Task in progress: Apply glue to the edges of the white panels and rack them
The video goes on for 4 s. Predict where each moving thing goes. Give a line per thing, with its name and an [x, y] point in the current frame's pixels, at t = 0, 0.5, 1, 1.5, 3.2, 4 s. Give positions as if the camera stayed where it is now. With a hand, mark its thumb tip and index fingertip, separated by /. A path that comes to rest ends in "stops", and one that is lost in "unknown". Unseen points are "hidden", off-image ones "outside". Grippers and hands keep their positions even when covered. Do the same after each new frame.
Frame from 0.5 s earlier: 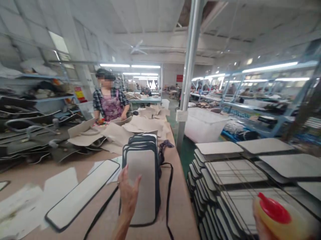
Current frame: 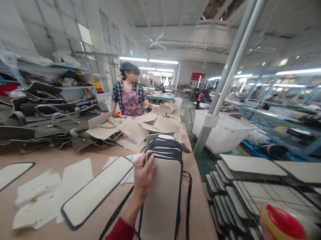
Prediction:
white panel with dark edging: [160, 199] [163, 211] outside outside outside outside
left hand: [153, 163]/[154, 155] [154, 184]/[148, 173] outside unknown

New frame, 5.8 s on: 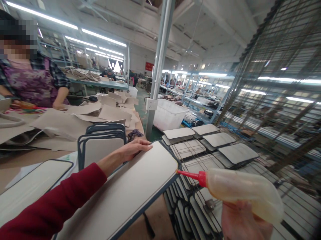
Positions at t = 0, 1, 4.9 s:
glue squeeze bottle with red nozzle: [238, 189] [217, 175] hidden
white panel with dark edging: [120, 197] [126, 199] [167, 156]
left hand: [156, 148]/[155, 150] [149, 147]/[142, 148] [150, 127]/[153, 127]
right hand: [240, 194]/[250, 184] [220, 179]/[225, 177] unknown

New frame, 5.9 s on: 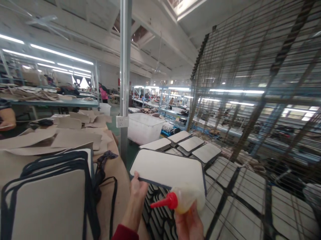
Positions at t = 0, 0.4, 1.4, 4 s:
glue squeeze bottle with red nozzle: [202, 193] [188, 196] [240, 187] [263, 214]
white panel with dark edging: [165, 167] [176, 176] [133, 194] [124, 195]

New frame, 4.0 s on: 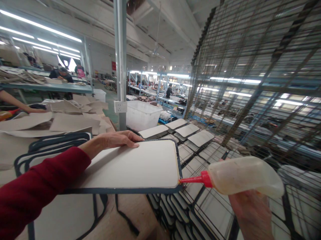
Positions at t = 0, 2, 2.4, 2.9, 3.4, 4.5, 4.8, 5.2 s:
glue squeeze bottle with red nozzle: [240, 177] [213, 168] [208, 169] [203, 171] [198, 175] [186, 184] [184, 186] [180, 145]
white panel with dark edging: [128, 167] [137, 177] [133, 178] [131, 180] [130, 179] [135, 164] [136, 159] [136, 170]
left hand: [139, 148]/[148, 148] [140, 153]/[146, 152] [138, 153]/[143, 153] [136, 153]/[140, 155] [134, 151]/[136, 154] [138, 143]/[135, 145] [137, 139]/[133, 142] [138, 143]/[139, 147]
right hand: [242, 180]/[244, 163] [212, 169]/[219, 171] [206, 170]/[212, 168] [198, 179]/[205, 178] [194, 180]/[199, 177] unknown

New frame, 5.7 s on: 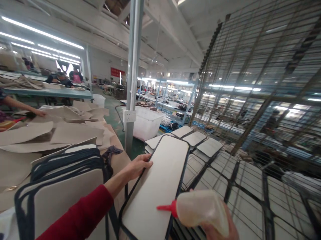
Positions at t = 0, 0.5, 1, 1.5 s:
glue squeeze bottle with red nozzle: [198, 208] [217, 210] [269, 225] [314, 235]
white panel with dark edging: [158, 187] [175, 201] [207, 219] [227, 228]
left hand: [157, 165]/[161, 158] [179, 180]/[181, 172] [211, 192]/[208, 181] [226, 200]/[221, 186]
right hand: [206, 212]/[211, 193] [223, 211]/[232, 198] [276, 238]/[282, 222] outside

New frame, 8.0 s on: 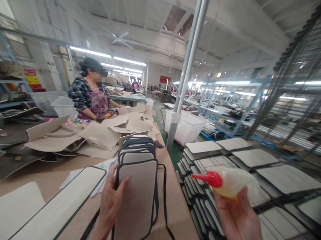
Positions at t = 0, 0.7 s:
glue squeeze bottle with red nozzle: [232, 183] [249, 180]
white panel with dark edging: [135, 200] outside
left hand: [125, 177]/[122, 170] outside/[189, 239]
right hand: [243, 182]/[233, 174] [265, 182]/[247, 167]

